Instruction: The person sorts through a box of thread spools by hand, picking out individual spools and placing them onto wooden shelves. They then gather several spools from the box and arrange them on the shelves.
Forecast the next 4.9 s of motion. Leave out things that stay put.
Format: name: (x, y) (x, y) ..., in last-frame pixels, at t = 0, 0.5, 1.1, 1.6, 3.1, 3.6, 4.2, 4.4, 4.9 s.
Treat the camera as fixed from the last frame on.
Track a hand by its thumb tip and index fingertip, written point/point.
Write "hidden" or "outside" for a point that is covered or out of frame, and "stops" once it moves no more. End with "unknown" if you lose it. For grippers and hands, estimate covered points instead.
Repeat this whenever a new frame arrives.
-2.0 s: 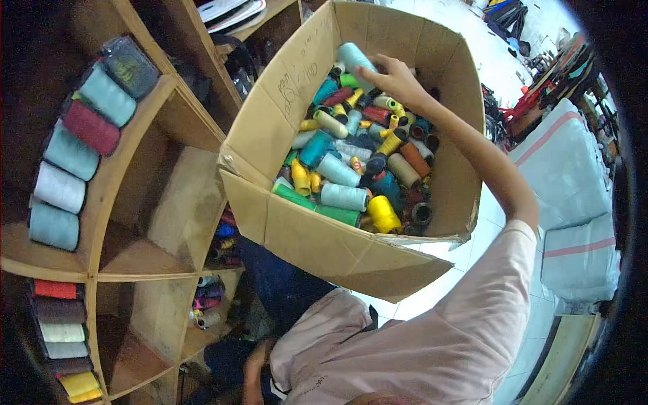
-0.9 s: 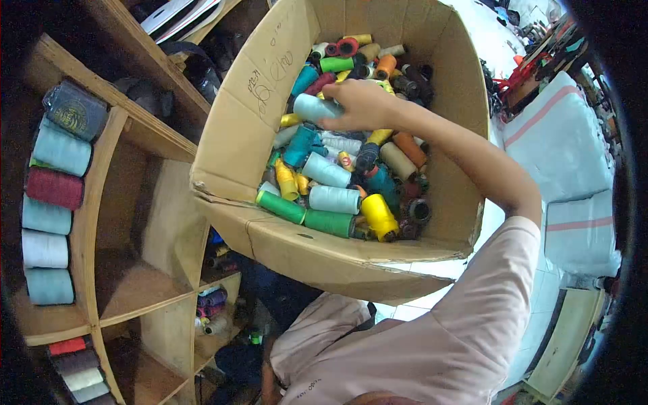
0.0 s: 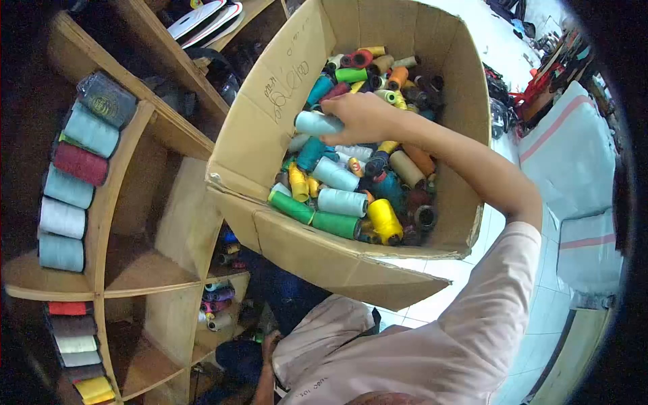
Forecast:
light turquoise thread spool: (318, 124) (318, 125) (299, 145) (291, 160) (298, 166) (258, 135) (185, 187) (153, 234) (140, 325)
plastic-wrapped gray thread spool: hidden hidden hidden hidden (385, 187) (307, 114) (309, 60) (244, 74) (102, 269)
left hand: (281, 339)/(280, 335) (206, 273)/(202, 272) (309, 154)/(282, 138) (304, 167)/(280, 147) (309, 174)/(291, 153) (269, 136)/(244, 132) (186, 185)/(160, 182) (151, 244)/(131, 229) (119, 345)/(122, 308)
right hand: (329, 141)/(338, 118) (327, 141)/(332, 116) (321, 159)/(318, 144) (369, 201)/(329, 198) (387, 191)/(387, 177) (321, 105)/(314, 116) (343, 62)/(309, 63) (253, 98)/(237, 71) (120, 305)/(102, 250)

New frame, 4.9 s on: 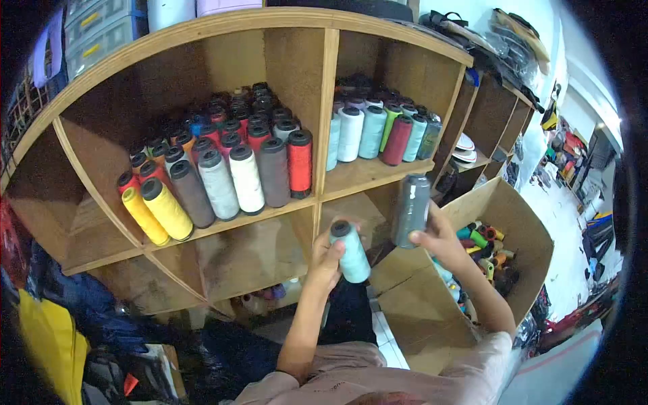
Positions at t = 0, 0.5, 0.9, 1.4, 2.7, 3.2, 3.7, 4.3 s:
light turquoise thread spool: (350, 252) (334, 268) (331, 255) (348, 250) (381, 145) stops
plastic-wrapped gray thread spool: (411, 211) (335, 220) (320, 209) (329, 208) (320, 205) (327, 207) (329, 214) (358, 212)
left hand: (337, 245)/(354, 231) (307, 262)/(342, 239) (314, 245)/(331, 229) (365, 255)/(349, 228) (328, 223)/(338, 226) (336, 230)/(343, 230) (338, 237)/(345, 238) (363, 244)/(366, 238)
right hand: (410, 236)/(409, 202) (347, 242)/(345, 213) (347, 277)/(350, 248) (354, 268)/(358, 231) (383, 147)/(399, 124) (377, 169)/(396, 155) (378, 172)/(396, 171) (361, 218)/(360, 182)

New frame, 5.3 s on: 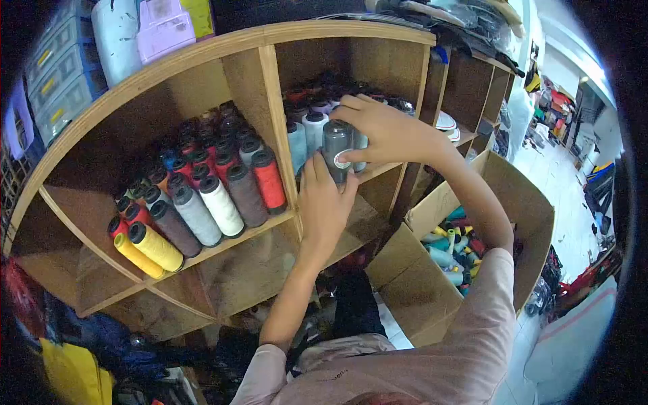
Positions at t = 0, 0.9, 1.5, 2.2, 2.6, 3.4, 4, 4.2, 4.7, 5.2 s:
pale green thread spool: hidden hidden hidden hidden (458, 236) (458, 236) (449, 233) (456, 230) (447, 160) (322, 145)
left hand: (350, 171)/(317, 152) (349, 173)/(322, 155) (347, 175)/(316, 152) (440, 233)/(440, 229) (446, 249)/(446, 246) (433, 254)/(431, 250) (432, 246)/(432, 246) (436, 246)/(437, 245) (426, 192)/(425, 183) (361, 221)/(362, 216)
right hand: (346, 155)/(336, 119) (442, 173)/(443, 162) (482, 235)/(478, 228) (483, 246)/(482, 240) (473, 261)/(472, 255) (461, 276)/(462, 274) (446, 238)/(452, 235) (453, 233)/(458, 226) (458, 156)/(459, 141) (332, 146)/(328, 114)

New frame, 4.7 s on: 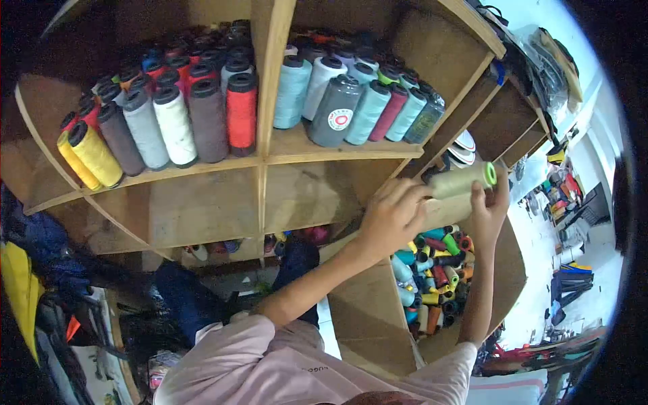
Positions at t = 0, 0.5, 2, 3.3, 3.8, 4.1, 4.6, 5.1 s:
pale green thread spool: (461, 181) (325, 94) (303, 111) stops
left hand: (422, 203)/(426, 193) (334, 204)/(338, 199) (324, 210)/(327, 206) (417, 275)/(418, 272) (397, 276)/(400, 266) (399, 277)/(400, 269) (396, 280)/(395, 269) (399, 280)/(401, 271)
right hand: (474, 183)/(482, 168) (336, 97)/(348, 59) (320, 113)/(327, 73) (447, 255)/(450, 245) (426, 289)/(430, 285) (399, 306)/(407, 301) (396, 310)/(407, 283) (395, 307)/(407, 289)

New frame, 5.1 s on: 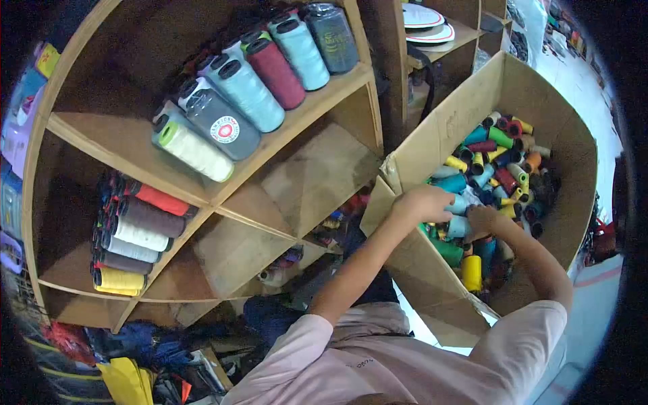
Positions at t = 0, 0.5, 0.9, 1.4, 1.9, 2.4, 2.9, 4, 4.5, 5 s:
pale green thread spool: (195, 151) (195, 151) (195, 151) (195, 151) (195, 151) (195, 151) (195, 151) (206, 147) (247, 236) (244, 231)
maroon thread spool: (498, 271) (498, 271) (498, 271) (498, 271) (497, 243) (491, 198) (97, 143) (101, 138) (138, 176) (165, 183)
light blue thread spool: (459, 227) (490, 198) (495, 195) (493, 181) (493, 181) hidden hidden hidden hidden hidden
left hand: (448, 221)/(447, 207) (449, 217)/(449, 202) (450, 217)/(450, 204) (443, 181)/(433, 173) (443, 182)/(436, 179) (443, 156)/(438, 154) (273, 215)/(271, 209) (225, 163)/(186, 172) (263, 230)/(219, 234) (262, 238)/(235, 232)
right hand: (467, 244)/(474, 216) (504, 215)/(505, 197) (510, 191)/(509, 180) (499, 242)/(500, 226) (488, 232)/(490, 217) (509, 181)/(509, 162) (114, 104)/(123, 69) (108, 100)/(129, 58) (139, 161)/(143, 125) (165, 174)/(159, 137)

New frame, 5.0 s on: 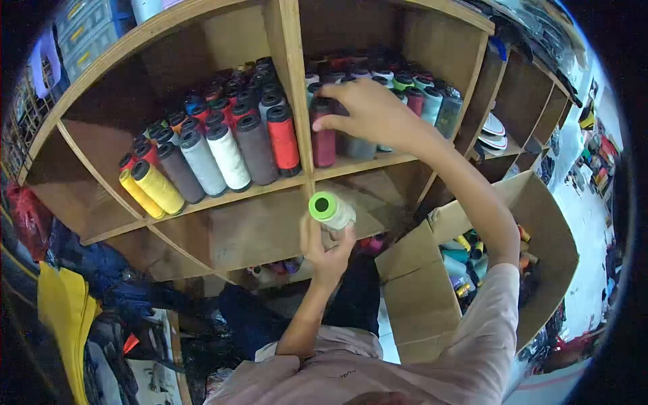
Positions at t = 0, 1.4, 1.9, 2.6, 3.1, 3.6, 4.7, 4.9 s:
plastic-wrapped gray thread spool: (359, 144) (359, 144) (359, 144) (359, 144) (359, 144) (359, 144) (367, 126) (367, 126)
pale green thread spool: (332, 212) (355, 78) (348, 62) (349, 69) (345, 92) (353, 97) stops
maroon thread spool: (323, 134) (335, 147) stops
left hand: (345, 224)/(327, 208) (321, 121)/(323, 99) (326, 118)/(320, 108) (328, 119)/(323, 105) (328, 117)/(321, 103) (350, 88)/(359, 44) (355, 99)/(359, 67) (354, 98)/(356, 67)
right hand: (319, 128)/(324, 98) (359, 46)/(355, 30) (352, 26)/(353, 15) (351, 35)/(348, 29) (341, 67)/(339, 54) (349, 68)/(359, 57) (384, 120)/(377, 91) (383, 118)/(377, 90)

